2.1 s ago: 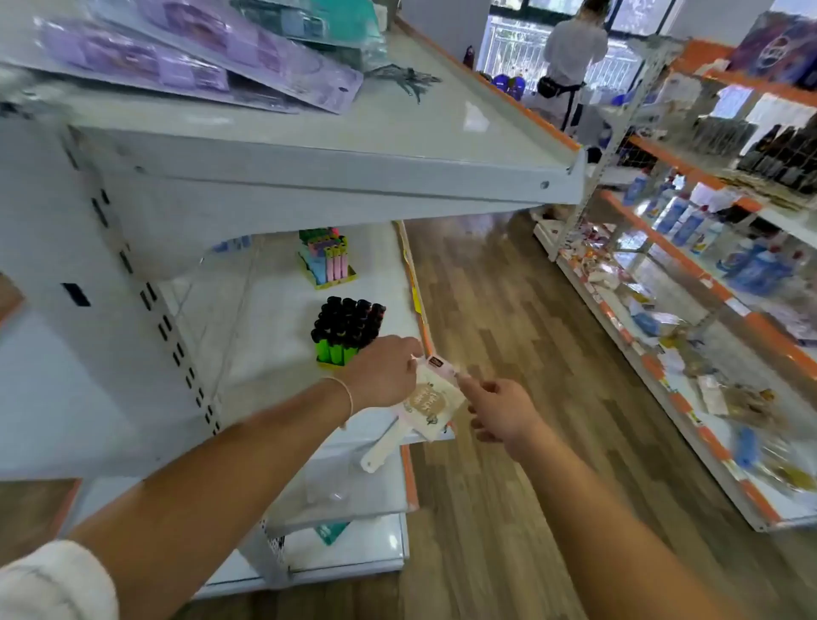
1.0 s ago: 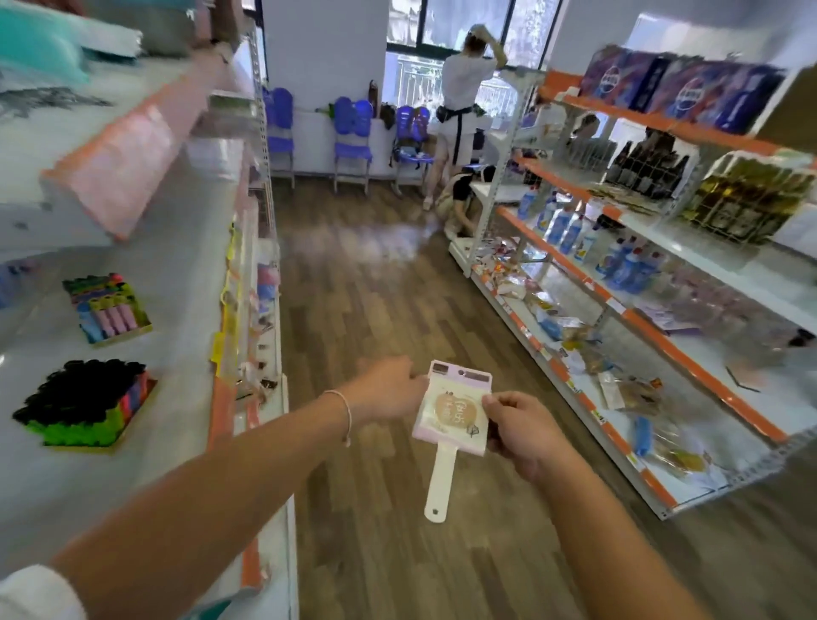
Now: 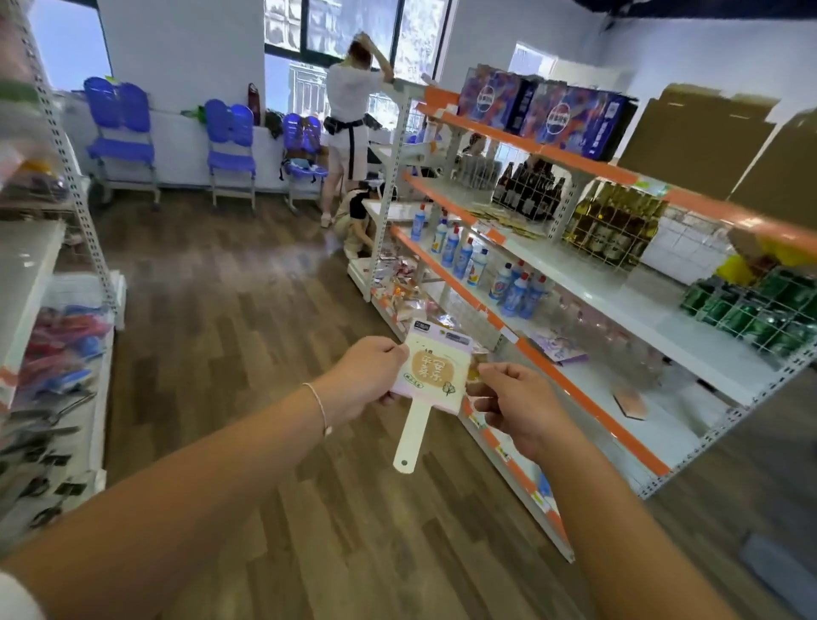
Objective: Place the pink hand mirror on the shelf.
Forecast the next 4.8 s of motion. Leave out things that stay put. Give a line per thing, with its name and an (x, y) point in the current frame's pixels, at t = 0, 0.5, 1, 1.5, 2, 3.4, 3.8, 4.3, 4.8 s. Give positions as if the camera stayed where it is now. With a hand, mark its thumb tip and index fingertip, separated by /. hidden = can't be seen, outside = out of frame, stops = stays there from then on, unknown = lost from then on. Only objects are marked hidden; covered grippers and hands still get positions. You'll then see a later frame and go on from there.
cream hand mirror in pink packaging: (431, 376) (398, 265) (414, 227) (428, 195) (418, 182) (446, 184) (445, 189) stops
left hand: (404, 346)/(411, 370) (379, 241)/(384, 255) (401, 209)/(406, 219) (418, 178)/(420, 188) (409, 168)/(413, 175) (441, 173)/(440, 176) (437, 181)/(439, 180) stops
right hand: (479, 371)/(473, 379) (457, 291)/(454, 298) (457, 231)/(454, 236) (464, 195)/(462, 195) (445, 182)/(443, 185) (453, 180)/(454, 181) (449, 186)/(450, 187) (441, 186)/(439, 183) (439, 188)/(439, 183)

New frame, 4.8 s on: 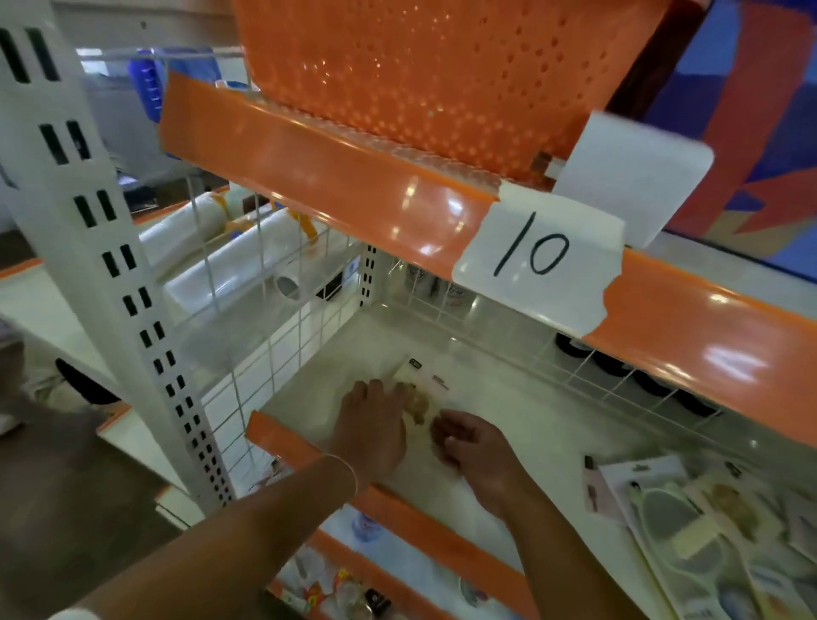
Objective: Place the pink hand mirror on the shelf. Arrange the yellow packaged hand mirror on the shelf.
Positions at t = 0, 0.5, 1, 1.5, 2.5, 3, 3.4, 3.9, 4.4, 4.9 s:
cream hand mirror in pink packaging: (414, 400) (407, 400) (396, 391) stops
cream hand mirror in pink packaging: (731, 510) (731, 510) (731, 510) (731, 510) (607, 455) (461, 405) (418, 399) (427, 400) (420, 400) (420, 400)
yellow packaged hand mirror: (683, 543) (683, 543) (683, 543) (683, 543) (713, 583) (666, 563) (663, 571) (665, 569) (694, 576) (663, 559)
left hand: (395, 418)/(399, 386) (386, 430)/(400, 396) (532, 516)/(543, 495) (686, 540)/(673, 553) (587, 496)/(575, 477) (445, 446)/(429, 436) (401, 441)/(398, 432) (417, 450)/(413, 438) (667, 512)/(653, 523) (783, 578)/(764, 588)
right hand: (448, 447)/(436, 419) (478, 468)/(467, 454) (647, 545)/(636, 527) (695, 600)/(689, 596) (652, 572)/(635, 552) (542, 545)/(547, 526) (547, 540)/(553, 521) (549, 540)/(555, 512) (784, 593)/(768, 573) outside

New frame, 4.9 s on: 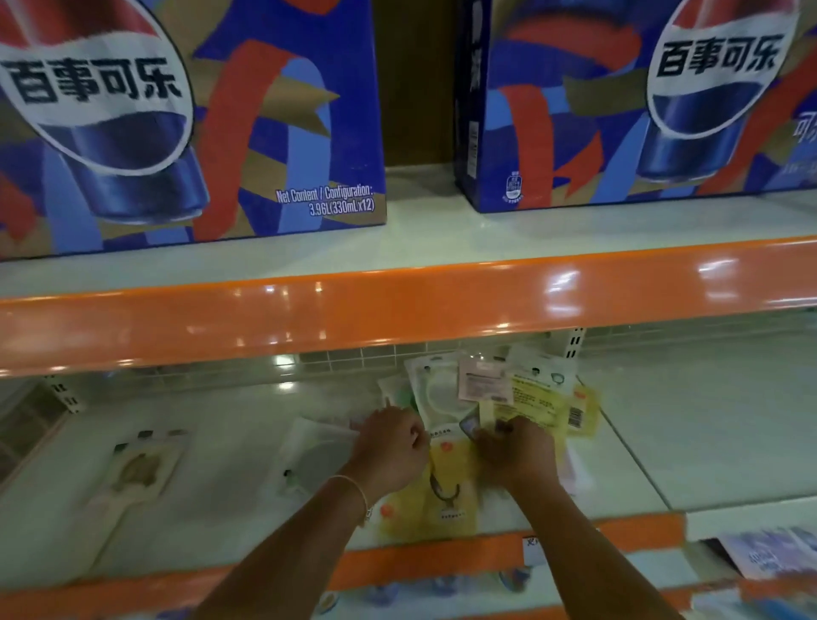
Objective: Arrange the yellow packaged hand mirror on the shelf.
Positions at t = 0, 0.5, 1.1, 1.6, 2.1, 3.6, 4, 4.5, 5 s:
pink packaged mirror with cream handle: (485, 382) (458, 383) (270, 430) (159, 456) (132, 471) stops
yellow packaged hand mirror: (443, 403) (443, 403) (443, 403) (443, 403) (443, 403) (456, 406) (447, 408) (392, 421) (548, 428)
left hand: (422, 428)/(418, 443) (374, 445)/(367, 459) (152, 483)/(162, 498) (84, 515)/(102, 525) (70, 508)/(76, 524) (442, 426)/(433, 431) (414, 440)/(421, 438) (377, 414)/(385, 414) (497, 428)/(500, 458)
right hand: (479, 427)/(496, 438) (453, 436)/(457, 446) (266, 493)/(273, 517) (143, 523)/(153, 547) (153, 518)/(157, 517) (496, 454)/(501, 451) (456, 468)/(462, 459) (432, 424)/(428, 445) (566, 418)/(558, 414)

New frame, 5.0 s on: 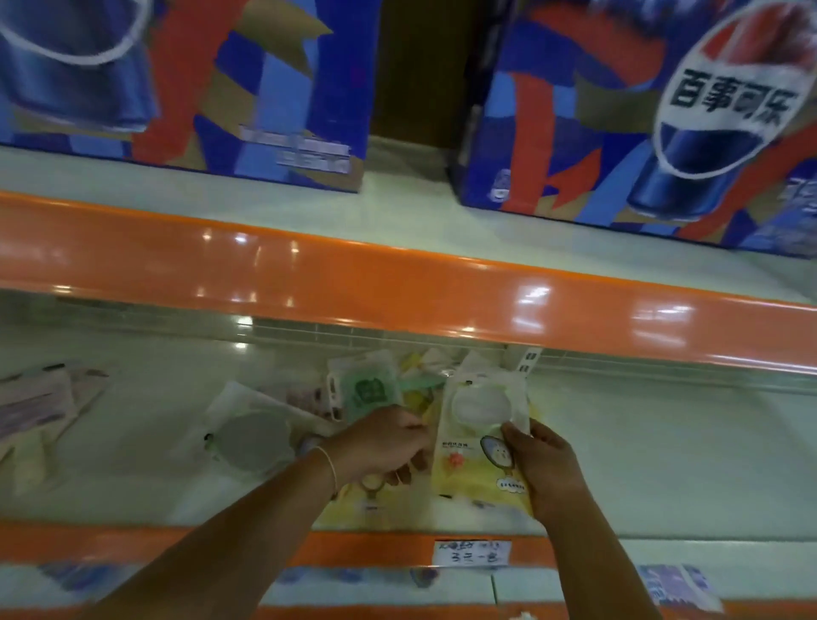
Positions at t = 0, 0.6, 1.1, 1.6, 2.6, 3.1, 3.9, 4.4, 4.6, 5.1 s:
yellow packaged hand mirror: (483, 437) (631, 468) (634, 443) (632, 457) stops
yellow packaged hand mirror: (473, 404) (473, 404) (473, 404) (477, 399) (453, 445) (460, 451) (598, 455) (591, 451) (608, 444) (608, 444)
left hand: (433, 428)/(429, 458) (563, 456)/(549, 474) (558, 445)/(558, 456) (489, 412)/(489, 422) (438, 471)/(428, 472) (442, 405)/(449, 414) (560, 422)/(550, 437) (547, 414)/(546, 427) (513, 404)/(515, 418) (401, 409)/(400, 405)
right hand: (502, 430)/(496, 425) (633, 459)/(629, 451) (614, 437)/(618, 422) (556, 437)/(555, 429) (472, 431)/(459, 422) (476, 436)/(476, 429) (641, 443)/(642, 424) (615, 430)/(623, 408) (553, 405)/(552, 390) (434, 388)/(427, 386)

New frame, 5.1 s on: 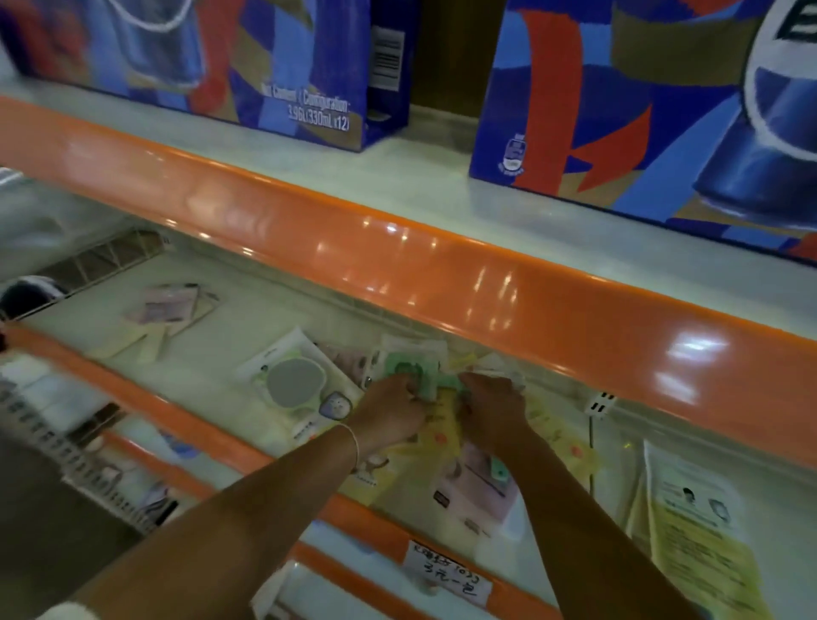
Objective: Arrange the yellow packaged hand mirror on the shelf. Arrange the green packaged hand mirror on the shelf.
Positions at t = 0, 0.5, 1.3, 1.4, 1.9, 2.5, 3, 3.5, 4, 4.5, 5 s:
green packaged hand mirror: (414, 371) (423, 369) (296, 348) (280, 338) (197, 314) (182, 302) (176, 304) stops
yellow packaged hand mirror: (306, 390) (306, 390) (306, 390) (306, 390) (306, 390) (306, 390) (299, 381) (305, 377) (384, 398) (586, 502) (694, 542)
left hand: (421, 398)/(425, 394) (391, 396)/(400, 391) (260, 339)/(251, 352) (242, 329)/(232, 345) (123, 308)/(130, 316) (166, 315)/(175, 311) (274, 380)/(276, 379) (260, 364)/(253, 376) (361, 360)/(350, 381) (531, 432)/(528, 454) (606, 476)/(601, 493)
right hand: (469, 391)/(467, 387) (461, 409)/(465, 415) (244, 393)/(254, 396) (230, 385)/(236, 392) (139, 340)/(162, 364) (214, 335)/(238, 328) (271, 405)/(332, 359) (327, 351)/(322, 363) (394, 391)/(398, 393) (602, 499)/(602, 510) (718, 560)/(724, 563)

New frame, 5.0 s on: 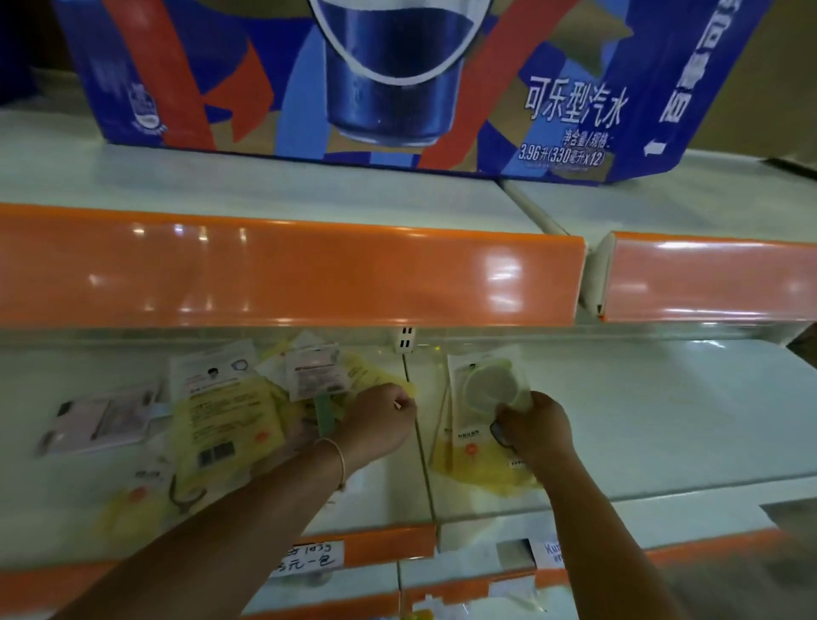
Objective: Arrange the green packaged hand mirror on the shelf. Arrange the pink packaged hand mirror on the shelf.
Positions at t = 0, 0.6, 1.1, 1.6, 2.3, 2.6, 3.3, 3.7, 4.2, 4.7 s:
pink packaged mirror with green handle: (317, 375) (317, 375) (318, 376) (318, 378) (292, 379) (182, 387) outside outside outside outside
left hand: (412, 398)/(414, 413) (390, 399)/(389, 417) (303, 395)/(319, 392) (273, 397)/(286, 403) (223, 405)/(238, 412) (153, 381)/(159, 398) outside outside outside outside/(30, 417)
right hand: (502, 420)/(507, 420) (479, 400)/(498, 379) (336, 415)/(347, 406) (323, 427)/(346, 442) (286, 427)/(299, 446) (173, 450)/(196, 467) outside outside outside (130, 417)/(125, 417)

